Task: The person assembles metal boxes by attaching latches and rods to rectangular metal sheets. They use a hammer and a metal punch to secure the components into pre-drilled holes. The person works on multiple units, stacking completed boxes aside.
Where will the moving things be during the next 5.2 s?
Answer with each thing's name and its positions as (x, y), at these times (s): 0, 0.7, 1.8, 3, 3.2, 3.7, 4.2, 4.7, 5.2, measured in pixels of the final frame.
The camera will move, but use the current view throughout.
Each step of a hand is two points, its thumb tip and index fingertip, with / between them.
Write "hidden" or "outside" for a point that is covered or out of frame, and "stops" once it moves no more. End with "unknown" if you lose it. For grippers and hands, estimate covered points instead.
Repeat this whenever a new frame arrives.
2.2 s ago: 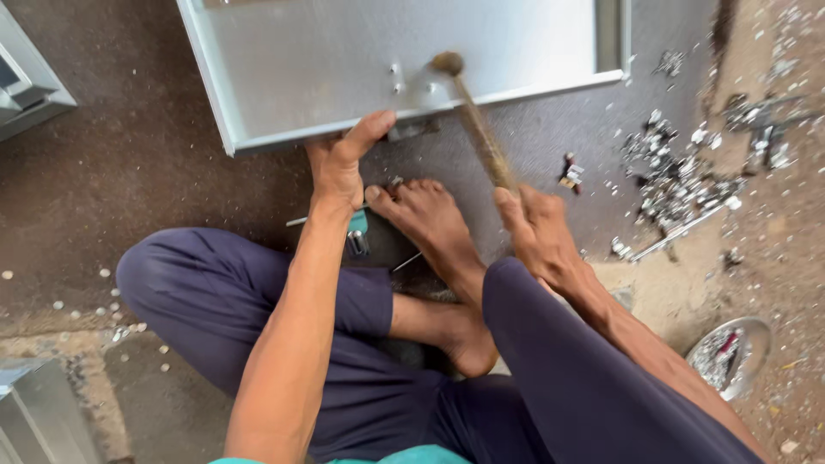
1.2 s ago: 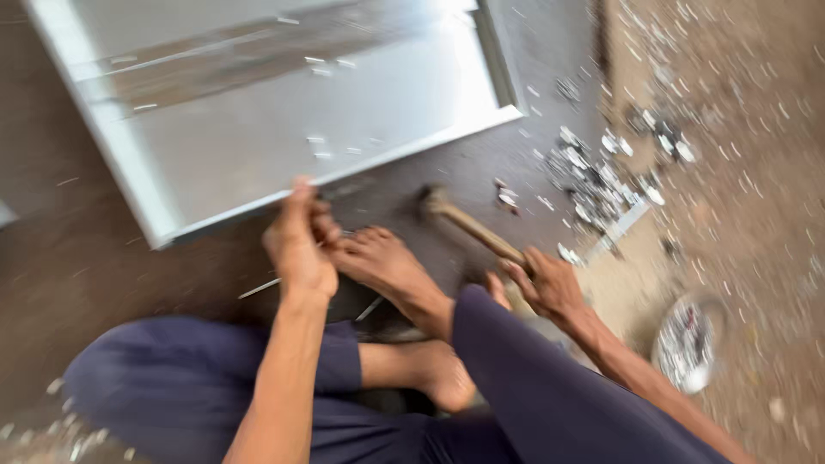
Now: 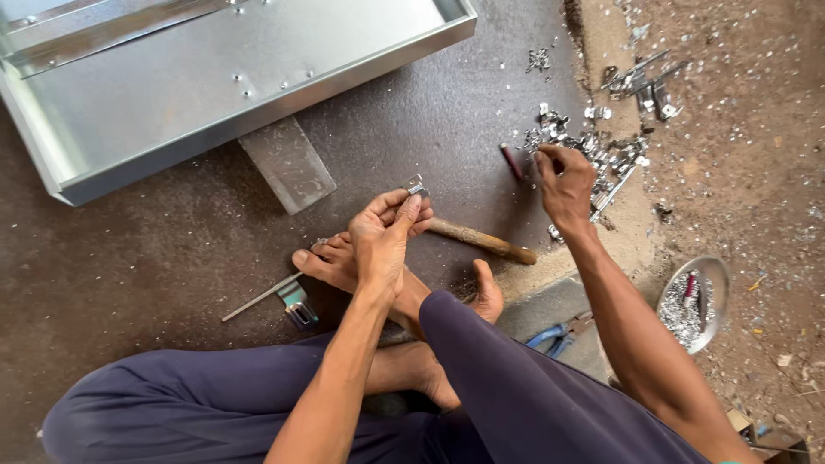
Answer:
rectangular galvanized metal lid: (226, 58) (226, 58) (226, 58) (226, 58) (249, 18) outside outside (272, 78) (261, 52)
small metal latch catch: (416, 188) (410, 184) (414, 202) (390, 185) (362, 157) outside outside hidden hidden
left hand: (419, 199)/(415, 189) (411, 200)/(413, 189) (413, 213)/(417, 207) (315, 151)/(300, 106) (260, 119)/(244, 47) outside outside (318, 233)/(289, 214) (247, 169)/(256, 161)
right hand: (538, 154)/(538, 150) (433, 202)/(438, 190) (432, 222)/(431, 207) (409, 186)/(396, 169) (386, 151)/(374, 128) outside outside (317, 148)/(320, 148) (322, 152)/(316, 149)

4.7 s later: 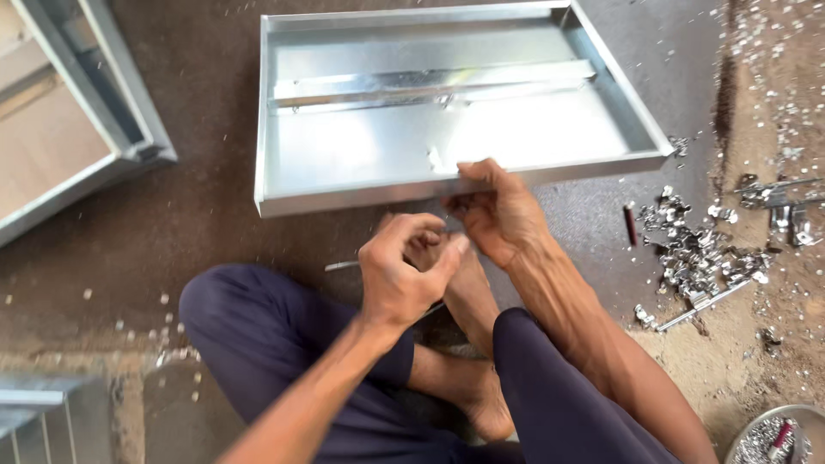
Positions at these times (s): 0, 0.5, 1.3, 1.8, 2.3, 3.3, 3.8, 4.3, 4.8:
rectangular galvanized metal lid: (445, 106) (444, 85) (434, 114) (441, 116) (440, 132) (449, 129) (464, 102) (451, 62) (478, 86)
wooden-handled hammer: (553, 222) (553, 222) (553, 222) (553, 272) (477, 226) (581, 282) (545, 235) stops
gray iron anvil block: hidden hidden hidden hidden hidden hidden hidden (453, 203) (436, 198)
left hand: (459, 223)/(438, 203) (413, 162)/(414, 160) (439, 231)/(437, 210) (432, 226)/(423, 211) (435, 229)/(424, 209) (434, 226)/(423, 212) (437, 172)/(443, 163) (399, 125)/(400, 132) (392, 190)/(397, 199)
right hand: (470, 163)/(468, 165) (475, 167)/(464, 165) (520, 199)/(535, 196) (589, 311)/(600, 300) (525, 269)/(518, 274) (475, 251)/(474, 241) (530, 240)/(546, 213) (439, 213)/(442, 167) (471, 187)/(470, 167)

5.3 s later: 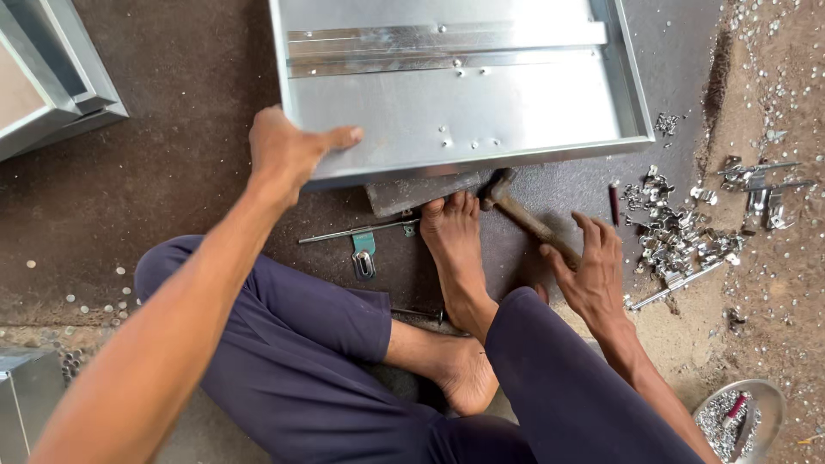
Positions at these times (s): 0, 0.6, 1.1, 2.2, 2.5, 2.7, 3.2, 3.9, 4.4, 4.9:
rectangular galvanized metal lid: (454, 64) (453, 75) (459, 79) (446, 73) (471, 33) outside (424, 65) (428, 107) stops
wooden-handled hammer: (531, 226) (515, 207) (522, 184) (547, 253) (537, 221) (579, 259) stops
small metal latch catch: hidden hidden hidden hidden hidden hidden (314, 40) (379, 129) stops
metal latch rod with hasp: (362, 237) (362, 237) (362, 237) (362, 237) (362, 237) (362, 237) (346, 240) (450, 302) (423, 144) (436, 146)
left hand: (356, 132)/(324, 124) (359, 142)/(327, 122) (357, 134)/(328, 114) (353, 129)/(303, 96) (417, 161)/(416, 112) (379, 83)/(360, 70) (344, 259)/(364, 239) (407, 307)/(439, 286) (442, 175)/(455, 158) (477, 171)/(481, 158)
right hand: (547, 252)/(577, 220) (541, 274)/(532, 264) (533, 249)/(535, 259) (561, 285)/(569, 291) (532, 242)/(535, 221) (484, 222)/(474, 198) (639, 148)/(606, 184) (608, 226)/(577, 241) (638, 167)/(637, 170) (633, 123)/(636, 123)

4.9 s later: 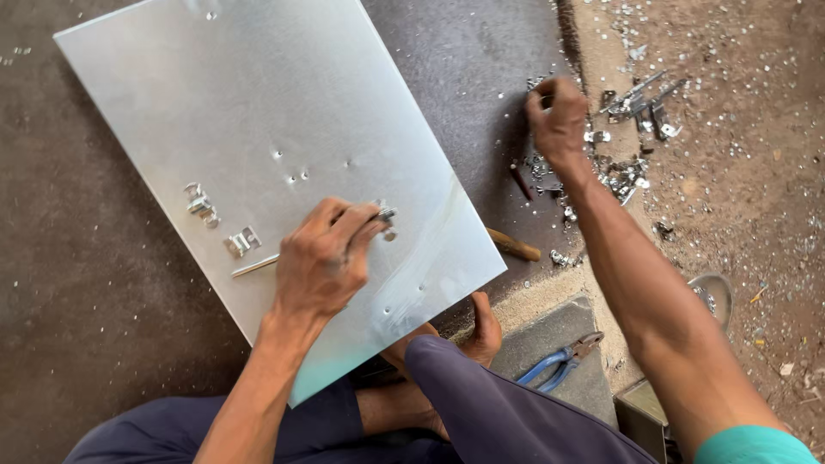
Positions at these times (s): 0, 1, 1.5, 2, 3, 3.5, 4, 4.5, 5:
metal latch rod with hasp: (316, 242) (302, 192) (304, 195) (286, 170) (225, 198) stops
left hand: (381, 226)/(380, 211) (359, 168)/(376, 164) (365, 167)/(372, 169) (361, 140)/(368, 145) (273, 175)/(268, 165) (277, 170)/(272, 166) (279, 171)/(274, 158) stops
right hand: (534, 87)/(537, 86) (521, 88)/(525, 93) (553, 95)/(551, 89) (532, 89)/(533, 88) (273, 137)/(279, 137) (274, 145)/(282, 140) (292, 141)/(293, 133) (300, 176)/(307, 147) (297, 167)/(306, 127)

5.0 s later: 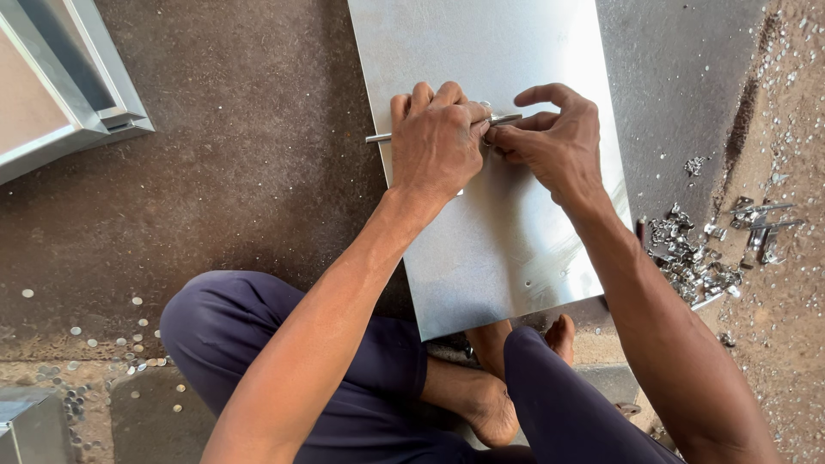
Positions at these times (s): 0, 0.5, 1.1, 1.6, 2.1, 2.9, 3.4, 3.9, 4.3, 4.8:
rectangular galvanized metal lid: (490, 142) (512, 140) (624, 94) (494, 130) (476, 106) (422, 46) (408, 117) (428, 113) (436, 114) (439, 113)
wooden-handled hammer: (617, 309) (617, 309) (617, 309) (617, 309) (617, 309) (617, 309) (588, 275) (596, 220) (570, 200) (714, 203)
metal latch rod with hasp: (446, 128) (479, 118) (523, 183) (559, 238) (538, 210) (470, 129) (474, 260) (490, 256) stops
left hand: (485, 125)/(488, 114) (473, 207)/(432, 123) (650, 240)/(774, 215) (441, 221)/(460, 200) (462, 146)/(473, 136) (359, 71)/(407, 46) (433, 178)/(446, 167) (460, 180)/(464, 169) (465, 178)/(465, 166) (473, 182)/(468, 169)
right hand: (502, 131)/(522, 100) (525, 124)/(520, 98) (581, 177)/(561, 146) (578, 170)/(513, 150) (565, 168)/(515, 155) (492, 79)/(503, 76) (615, 317)/(612, 307) (636, 321)/(617, 292) (602, 275)/(579, 276) (516, 261)/(500, 235)

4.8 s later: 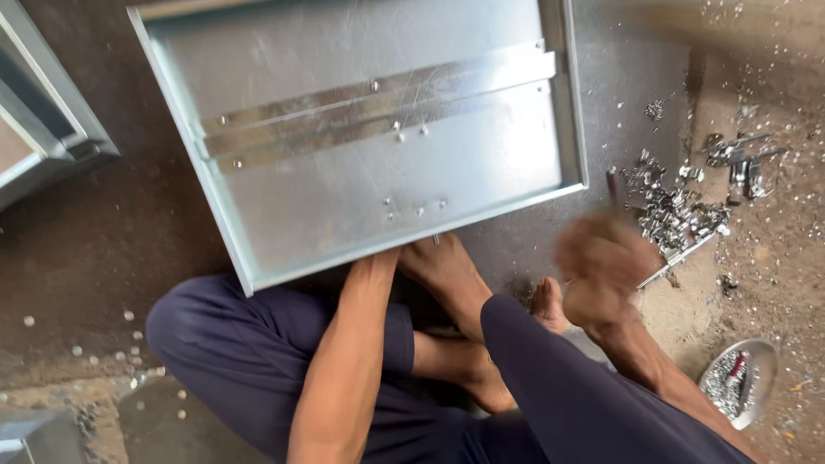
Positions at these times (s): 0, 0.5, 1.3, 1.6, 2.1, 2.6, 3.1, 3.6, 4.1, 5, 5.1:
rectangular galvanized metal lid: (371, 119) (370, 126) (413, 102) (420, 90) (423, 96) (425, 95) (420, 99) (398, 78) outside hidden hidden
wooden-handled hammer: (632, 142) (505, 182) (594, 118) (598, 103) (489, 172) (516, 150) (512, 156) (554, 238) (477, 118) hidden hidden
metal latch rod with hasp: (437, 240) (435, 245) (471, 227) (472, 219) (470, 217) (470, 217) (463, 210) (456, 204) hidden hidden hidden
left hand: (408, 174)/(409, 164) (413, 175)/(409, 162) (435, 190)/(445, 174) (458, 210)/(444, 195) (415, 192)/(461, 142) (418, 193)/(464, 136) (411, 202)/(461, 138) (428, 197)/(442, 125) outside outside outside
right hand: (434, 236)/(429, 217) (535, 229)/(529, 232) (549, 195)/(576, 184) (552, 192)/(582, 178) (523, 227)/(519, 242) (530, 212)/(514, 222) (534, 209)/(531, 231) (572, 265)/(570, 258) (198, 148)/(211, 120) unknown

